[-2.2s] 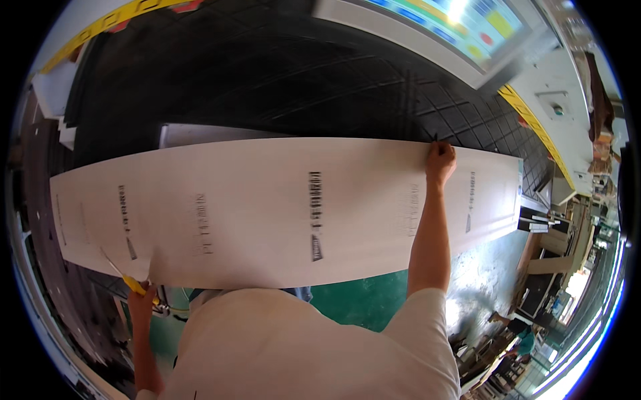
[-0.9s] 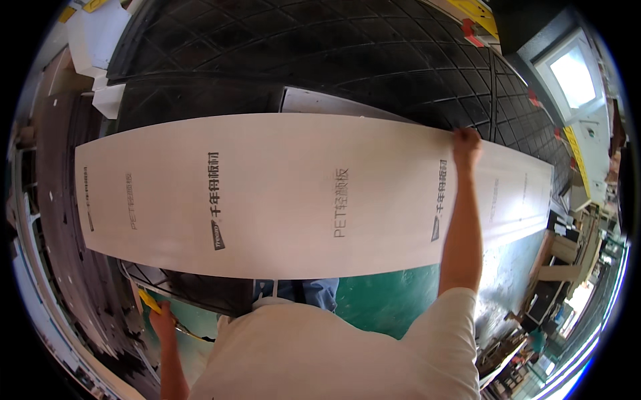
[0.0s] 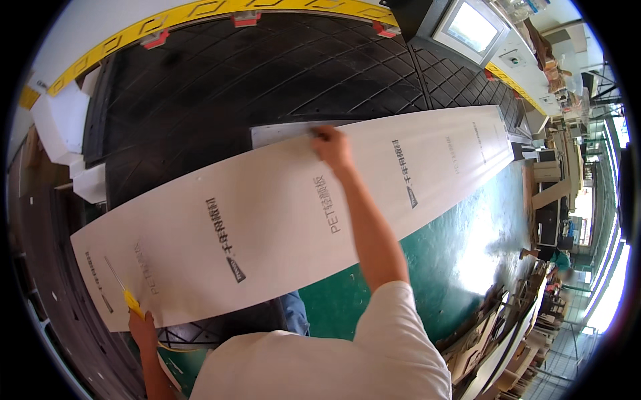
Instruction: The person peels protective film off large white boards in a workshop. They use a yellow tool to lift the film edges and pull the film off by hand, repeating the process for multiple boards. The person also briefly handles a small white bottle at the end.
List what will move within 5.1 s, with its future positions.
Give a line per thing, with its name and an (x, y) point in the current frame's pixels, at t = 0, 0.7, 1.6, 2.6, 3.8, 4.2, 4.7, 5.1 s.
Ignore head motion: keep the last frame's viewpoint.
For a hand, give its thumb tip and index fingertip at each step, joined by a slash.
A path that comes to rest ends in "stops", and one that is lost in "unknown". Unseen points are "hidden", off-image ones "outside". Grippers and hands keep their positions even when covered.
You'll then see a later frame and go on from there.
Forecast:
yellow air blow gun with hose: (132, 302) (249, 285) (159, 287) (111, 268) (108, 272) (111, 268) (117, 260) (126, 254)
small metal scraper blade: (316, 132) (353, 143) (396, 114) (425, 121) (434, 113) (372, 130) (419, 119) (347, 120)
left hand: (144, 315)/(135, 306) (258, 287)/(243, 291) (178, 290)/(170, 278) (127, 284)/(113, 273) (125, 287)/(110, 279) (127, 284)/(113, 274) (131, 278)/(118, 266) (141, 273)/(127, 259)
right hand: (314, 141)/(314, 131) (354, 150)/(355, 145) (396, 117)/(398, 115) (422, 125)/(425, 124) (433, 117)/(437, 118) (365, 128)/(366, 127) (419, 124)/(421, 124) (349, 127)/(350, 125)

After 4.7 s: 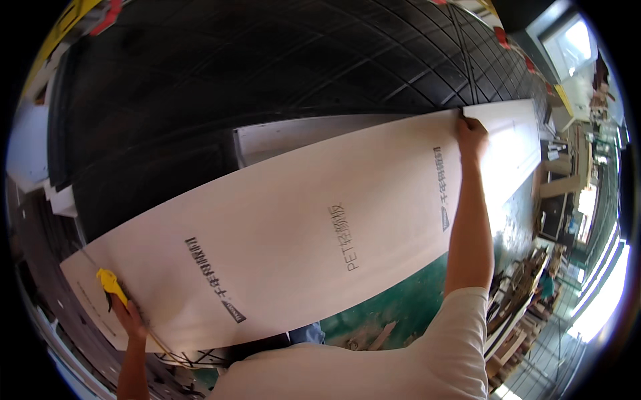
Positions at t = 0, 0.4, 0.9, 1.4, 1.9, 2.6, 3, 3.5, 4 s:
yellow air blow gun with hose: (109, 283) (116, 280) (125, 276) (94, 345) (109, 329) (112, 326) (114, 327) (115, 325) (104, 329)
small metal scraper blade: (461, 113) (376, 112) (135, 197) (318, 128) (155, 203) (70, 276) (77, 245) (73, 258) (297, 144)
left hand: (127, 301)/(112, 288) (134, 299)/(118, 284) (139, 302)/(127, 289) (101, 334)/(104, 332) (117, 329)/(120, 328) (117, 332)/(121, 329) (118, 332)/(122, 329) (122, 328)/(124, 329) (114, 330)/(115, 330)
right hand: (460, 120)/(462, 118) (379, 123)/(379, 120) (143, 204)/(142, 209) (313, 139)/(321, 129) (153, 204)/(155, 199) (71, 280)/(72, 273) (78, 248)/(78, 244) (75, 264)/(76, 259) (289, 154)/(298, 150)

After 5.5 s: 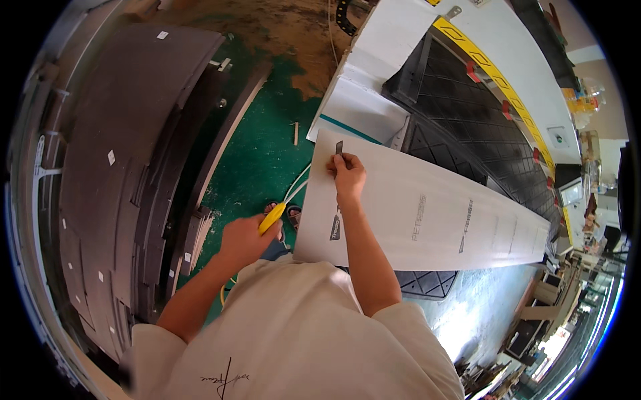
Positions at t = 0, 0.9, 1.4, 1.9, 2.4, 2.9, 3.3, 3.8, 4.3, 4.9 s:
yellow air blow gun with hose: (271, 217) (251, 301) (265, 311) (276, 322) (296, 317) (318, 321) (308, 329) (320, 333) (359, 354) (371, 343)
small metal scraper blade: (340, 149) (328, 136) (321, 128) (318, 121) (297, 208) (289, 264) (289, 259) (289, 253) (318, 264) (314, 262)
left hand: (279, 224)/(265, 229) (262, 300)/(257, 311) (277, 311)/(269, 317) (289, 322)/(280, 321) (306, 317)/(299, 317) (326, 321)/(316, 320) (318, 328)/(310, 329) (330, 333)/(322, 333) (367, 349)/(359, 352) (376, 340)/(366, 341)
right hand: (334, 154)/(333, 156) (321, 134)/(321, 133) (326, 132)/(325, 127) (320, 124)/(319, 121) (303, 200)/(303, 200) (294, 251)/(296, 252) (298, 251)/(298, 250) (296, 248)/(290, 250) (329, 255)/(323, 261) (323, 254)/(319, 260)

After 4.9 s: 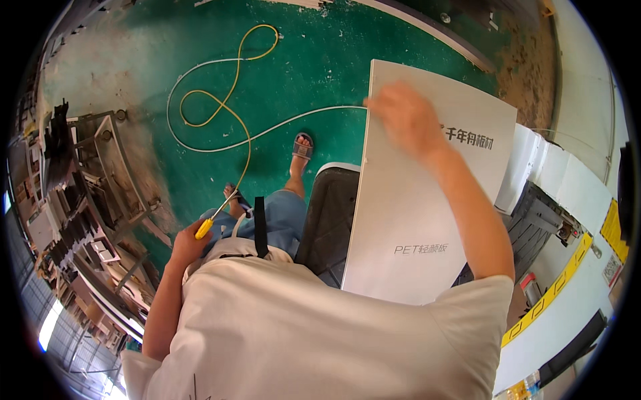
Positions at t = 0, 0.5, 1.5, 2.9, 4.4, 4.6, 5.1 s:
yellow air blow gun with hose: (203, 229) (204, 230) (218, 275) (232, 312) (275, 348) (276, 346) (249, 330)
small metal scraper blade: (365, 103) (370, 100) (332, 313) (359, 155) (349, 314) (344, 308) (343, 277)
left hand: (210, 235)/(204, 221) (210, 237)/(205, 224) (222, 281)/(219, 272) (241, 314)/(237, 311) (275, 350)/(269, 347) (278, 349)/(273, 348) (255, 334)/(251, 330)
right hand: (382, 115)/(371, 110) (384, 117)/(373, 108) (345, 316)/(338, 314) (367, 159)/(366, 155) (347, 319)/(349, 313) (344, 314)/(347, 304) (346, 279)/(346, 277)

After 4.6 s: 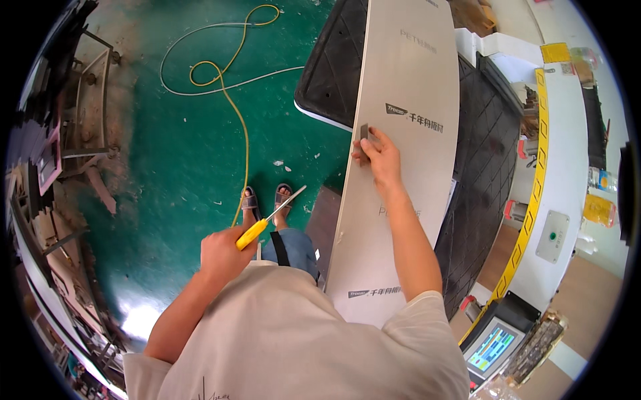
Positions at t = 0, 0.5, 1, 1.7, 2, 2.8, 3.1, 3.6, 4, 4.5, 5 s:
yellow air blow gun with hose: (251, 234) (197, 266) (205, 261) (195, 264) (181, 264) (203, 303) (196, 296) (190, 304) (192, 322) (216, 337) (203, 346)
small metal scraper blade: (364, 133) (363, 65) (360, 82) (333, 215) (320, 300) (325, 252) (312, 326) (318, 315) (322, 306) (297, 381) (312, 331)
left hand: (253, 241)/(244, 239) (207, 271)/(201, 268) (216, 267)/(209, 261) (204, 274)/(200, 266) (191, 274)/(189, 268) (213, 310)/(209, 302) (205, 306)/(202, 297) (197, 313)/(195, 306) (200, 328)/(197, 321) (222, 344)/(216, 336) (209, 352)/(206, 345)
right hand: (366, 138)/(365, 132) (366, 70)/(366, 68) (370, 90)/(369, 87) (349, 221)/(343, 219) (334, 304)/(328, 301) (337, 256)/(332, 255) (322, 333)/(318, 330) (323, 346)/(318, 342) (328, 313)/(326, 309) (304, 384)/(301, 383) (316, 336)/(315, 331)

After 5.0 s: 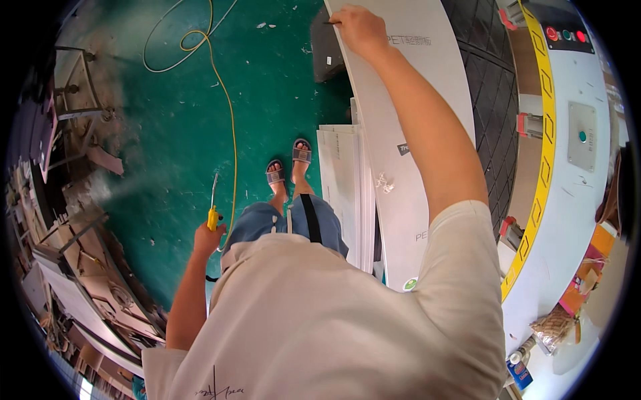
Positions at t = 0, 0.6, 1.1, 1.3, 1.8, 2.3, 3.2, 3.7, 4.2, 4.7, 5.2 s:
yellow air blow gun with hose: (212, 218) (205, 218) (198, 216) (203, 232) (237, 249) (240, 259) (272, 253) (335, 306) (334, 305) (330, 274) (345, 232)
small metal scraper blade: (330, 22) (374, 221) (360, 105) (371, 177) (381, 293) (397, 244) (385, 306) (392, 286) (391, 283) (381, 292) (385, 290)
left hand: (223, 226)/(218, 218) (215, 227)/(212, 221) (211, 225)/(209, 217) (215, 240)/(212, 233) (247, 257)/(242, 249) (249, 269)/(244, 260) (277, 262)/(271, 252) (331, 312)/(318, 305) (334, 314)/(322, 307) (329, 283)/(324, 271) (342, 244)/(338, 229)
right hand: (340, 28)/(335, 26) (389, 226)/(380, 218) (375, 113)/(365, 109) (381, 167)/(369, 162) (390, 298)/(388, 297) (402, 250)/(399, 246) (391, 310)/(390, 307) (389, 287)/(389, 284) (385, 289)/(388, 282) (383, 290)/(385, 287) (383, 290)/(384, 290)

